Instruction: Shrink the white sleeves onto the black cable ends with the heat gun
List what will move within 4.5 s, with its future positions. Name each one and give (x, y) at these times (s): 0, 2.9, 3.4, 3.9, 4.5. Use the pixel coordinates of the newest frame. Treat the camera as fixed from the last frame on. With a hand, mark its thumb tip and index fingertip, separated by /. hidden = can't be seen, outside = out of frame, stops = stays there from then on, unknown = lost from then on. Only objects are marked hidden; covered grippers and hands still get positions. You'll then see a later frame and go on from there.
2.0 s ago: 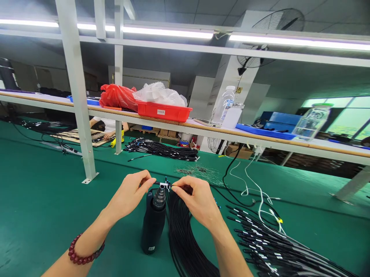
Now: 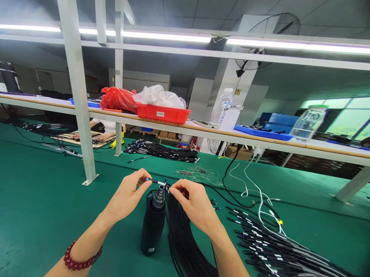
black cable with white sleeve: (161, 183) hidden hidden (158, 226) (165, 187)

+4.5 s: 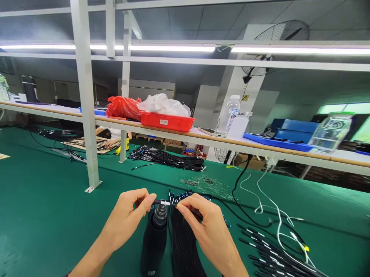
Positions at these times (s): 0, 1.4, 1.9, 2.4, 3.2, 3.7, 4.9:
black cable with white sleeve: hidden outside outside (156, 258) (165, 206) (165, 201) (163, 200)
left hand: (156, 192)/(143, 212) outside unknown
right hand: (180, 202)/(178, 216) (197, 248)/(197, 242) (202, 243)/(200, 238) unknown

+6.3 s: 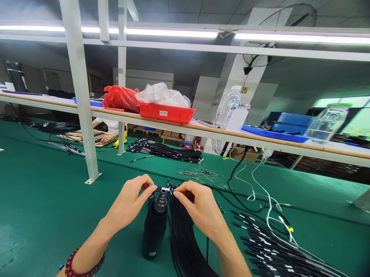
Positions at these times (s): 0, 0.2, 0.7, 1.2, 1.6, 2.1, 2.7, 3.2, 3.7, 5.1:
left hand: (157, 184)/(152, 194) (156, 185)/(153, 191) (155, 181)/(145, 197) (156, 185)/(153, 189) (154, 180)/(147, 199) (154, 181)/(151, 192) (156, 182)/(151, 193) (155, 182)/(148, 194) (153, 179)/(142, 196) (154, 182)/(150, 193)

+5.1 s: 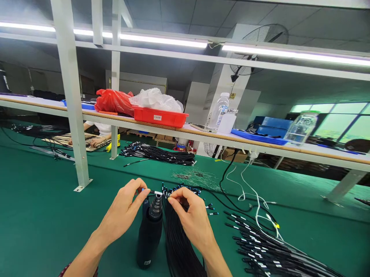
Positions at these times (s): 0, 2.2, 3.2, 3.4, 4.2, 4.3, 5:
black cable with white sleeve: hidden (146, 250) (160, 203) (161, 198) (160, 193) stops
left hand: (149, 187)/(145, 198) (148, 251)/(148, 248) (151, 203)/(139, 218) (149, 192)/(140, 211) (151, 189)/(147, 199) stops
right hand: (171, 196)/(170, 203) (174, 266)/(169, 238) (170, 202)/(170, 214) (168, 196)/(172, 208) (168, 194)/(169, 201) stops

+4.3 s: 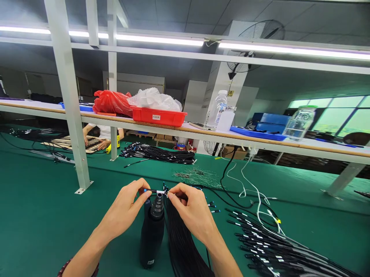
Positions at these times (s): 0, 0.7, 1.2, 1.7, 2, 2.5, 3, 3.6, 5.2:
black cable with white sleeve: (160, 192) (161, 192) (160, 193) (159, 194) (159, 193) (158, 193) (158, 193) (160, 193) (159, 228)
left hand: (151, 189)/(149, 198) (152, 186)/(146, 198) (151, 184)/(144, 200) (150, 184)/(142, 201) (151, 185)/(140, 203) (150, 184)/(143, 199) (151, 188)/(147, 195) (150, 188)/(147, 199) unknown
right hand: (170, 193)/(168, 199) (171, 194)/(168, 198) (171, 193)/(168, 200) (171, 194)/(169, 202) (170, 193)/(168, 200) (171, 194)/(169, 204) (170, 196)/(168, 198) (171, 197)/(169, 203) (176, 221)/(183, 242)

